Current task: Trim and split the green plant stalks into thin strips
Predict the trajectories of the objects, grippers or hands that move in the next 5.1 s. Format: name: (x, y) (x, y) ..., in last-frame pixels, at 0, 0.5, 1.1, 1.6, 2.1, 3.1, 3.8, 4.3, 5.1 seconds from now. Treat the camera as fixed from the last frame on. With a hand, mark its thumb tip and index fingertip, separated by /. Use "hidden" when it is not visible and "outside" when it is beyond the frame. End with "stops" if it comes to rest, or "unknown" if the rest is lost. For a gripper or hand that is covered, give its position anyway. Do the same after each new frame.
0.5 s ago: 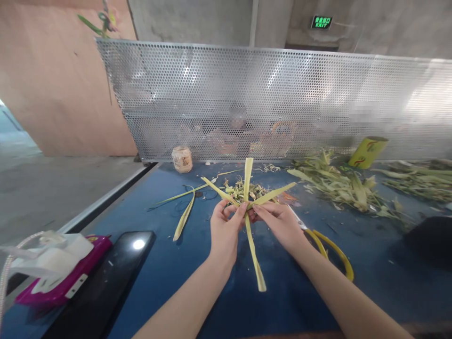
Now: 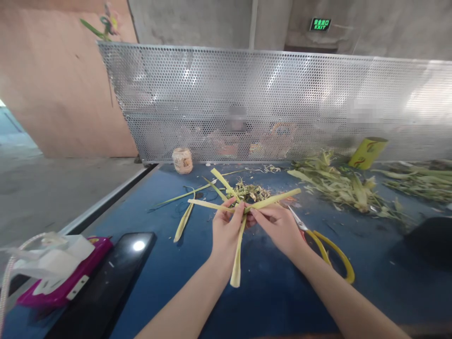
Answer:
left hand: (246, 201)/(236, 198) (246, 203)/(228, 193) (244, 203)/(224, 194) (254, 207)/(234, 193) (246, 202)/(227, 192) (244, 203)/(229, 193) (250, 203)/(233, 194) (247, 204)/(234, 195) (252, 203)/(235, 195)
right hand: (253, 211)/(248, 222) (252, 210)/(245, 217) (253, 206)/(251, 213) (256, 207)/(248, 214) (260, 208)/(288, 176) (251, 215)/(245, 210) (387, 245)/(369, 218) (396, 234)/(388, 202) (342, 190)/(336, 183)

